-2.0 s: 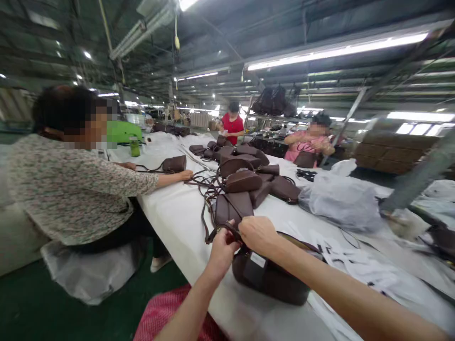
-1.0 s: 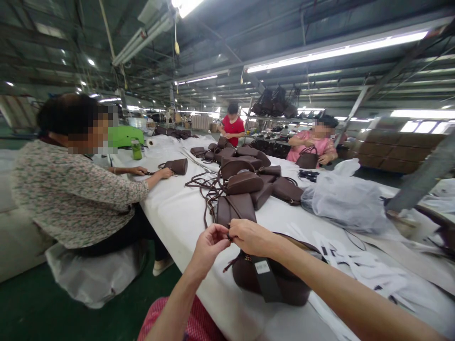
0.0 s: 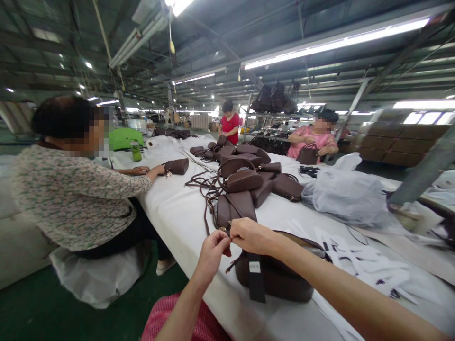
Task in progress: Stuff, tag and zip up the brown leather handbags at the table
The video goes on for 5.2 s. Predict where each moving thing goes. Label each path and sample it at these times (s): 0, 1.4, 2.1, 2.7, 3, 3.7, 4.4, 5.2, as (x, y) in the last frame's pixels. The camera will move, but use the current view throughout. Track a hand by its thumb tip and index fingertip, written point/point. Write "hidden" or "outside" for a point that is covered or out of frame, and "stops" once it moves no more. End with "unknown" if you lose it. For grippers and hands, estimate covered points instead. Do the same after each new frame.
black hang tag with white label: (256, 278) (262, 273) (236, 264) (237, 264) (238, 264) (241, 263) hidden hidden
left hand: (231, 240)/(227, 244) (231, 239)/(227, 244) (233, 240)/(235, 239) (233, 237)/(232, 240) (234, 240)/(234, 241) (234, 243)/(230, 242) (218, 242)/(219, 238) (222, 235)/(225, 237)
right hand: (235, 237)/(236, 245) (238, 234)/(236, 240) (239, 234)/(239, 242) (234, 233)/(238, 242) (238, 233)/(240, 241) (242, 230)/(240, 235) (243, 249)/(240, 255) (227, 236)/(225, 238)

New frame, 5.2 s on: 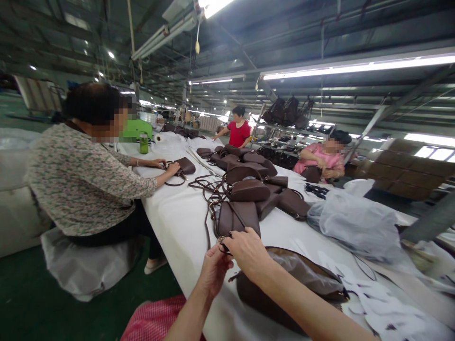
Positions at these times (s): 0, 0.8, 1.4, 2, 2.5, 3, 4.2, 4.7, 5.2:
brown leather zip handbag with strap: (288, 292) (282, 288) (287, 290) (313, 291) (283, 281) (263, 271) (262, 275) (259, 275) (264, 270)
black hang tag with white label: hidden (214, 274) (227, 314) (243, 291) (225, 284) (213, 279) (207, 284) (204, 284) hidden
left hand: (226, 246)/(229, 249) (206, 260)/(212, 264) (222, 245)/(230, 255) (270, 216)/(276, 208) (245, 204)/(234, 202) (212, 172)/(216, 175) (259, 178)/(257, 184) (228, 190)/(221, 199) (255, 194)/(252, 208)
right hand: (232, 249)/(228, 250) (263, 261)/(256, 254) (261, 273)/(258, 258) (266, 216)/(268, 182) (354, 177)/(346, 182) unknown

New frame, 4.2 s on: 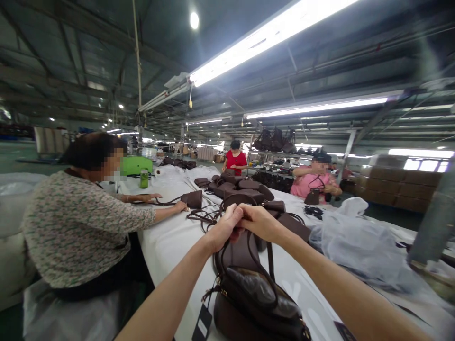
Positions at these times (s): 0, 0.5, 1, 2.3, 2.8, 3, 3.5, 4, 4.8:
brown leather zip handbag with strap: (256, 309) (254, 311) (259, 305) (258, 305) (247, 308) (249, 306) (251, 313) (252, 304) (254, 303)
black hang tag with white label: (203, 324) (200, 326) hidden hidden (194, 319) (195, 329) (206, 334) (220, 332) (224, 326)
left hand: (243, 209)/(245, 214) (220, 221)/(216, 231) (241, 224)/(243, 238) (236, 223)/(235, 234) (238, 224)/(234, 230) (256, 238)/(252, 253) (252, 253)/(241, 251) (247, 247)/(240, 254) (247, 246)/(238, 254)
right hand: (235, 220)/(234, 220) (262, 244)/(266, 244) (238, 194)/(242, 199) (242, 242)/(232, 235) (264, 235)/(270, 243) (253, 222)/(261, 229) (272, 231)/(270, 238) (361, 340)/outside (373, 323)/(375, 332)

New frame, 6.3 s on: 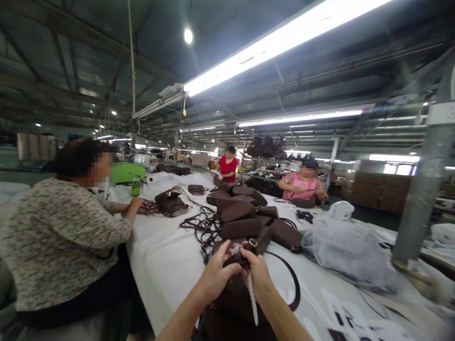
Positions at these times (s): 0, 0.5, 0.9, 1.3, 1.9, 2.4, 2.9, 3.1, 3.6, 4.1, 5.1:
brown leather zip handbag with strap: (235, 314) (241, 310) (248, 315) (249, 321) (252, 321) (251, 321) (251, 320) (252, 321) (250, 319) (258, 306) (250, 311)
white serrated tie strip: (250, 289) (245, 279) (248, 263) (249, 262) (249, 261) (248, 259) (253, 268) (251, 254) (245, 249) (253, 249) (245, 278)
left hand: (238, 269)/(232, 240) (241, 247)/(243, 255) (236, 249)/(237, 257) (241, 257)/(245, 263) (247, 265)/(251, 274) (246, 269)/(252, 275) (249, 272)/(250, 279) (251, 271)/(249, 279) (251, 271)/(243, 280) (261, 318)/(269, 311) unknown
right hand: (240, 247)/(242, 244) (240, 244)/(249, 228) (252, 263)/(257, 253) (249, 265)/(242, 259) (248, 261)/(249, 248) (247, 258)/(252, 261) (249, 254)/(249, 260) (249, 236)/(247, 241) (242, 234)/(241, 232) (258, 274)/(259, 277) (273, 305)/(257, 304)

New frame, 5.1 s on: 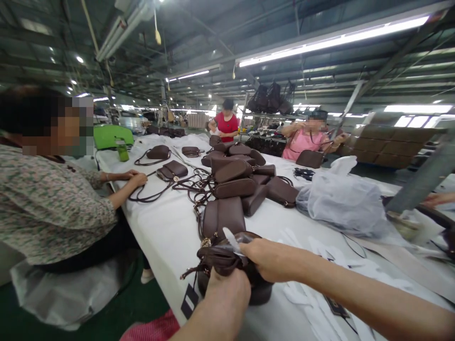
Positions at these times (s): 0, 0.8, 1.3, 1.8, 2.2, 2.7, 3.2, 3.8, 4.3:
brown leather zip handbag with strap: (235, 269) (238, 265) (249, 274) (251, 279) (248, 275) (253, 277) (252, 277) (228, 264) (227, 263)
black hang tag with white label: (190, 302) (190, 302) (192, 305) (194, 309) (196, 307) hidden hidden (189, 295) (187, 290)

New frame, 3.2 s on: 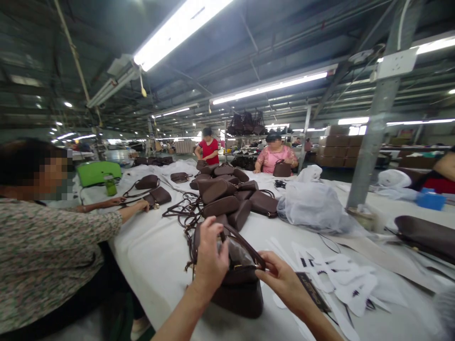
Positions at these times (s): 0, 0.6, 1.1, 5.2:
brown leather zip handbag with strap: (233, 280) (217, 278) (215, 276) hidden
left hand: (223, 244)/(226, 233) (262, 277)/(259, 273) (244, 276)/(245, 281) (45, 180)/(52, 179)
right hand: (258, 271)/(259, 267) (261, 276)/(264, 263) (248, 298)/(249, 271) unknown

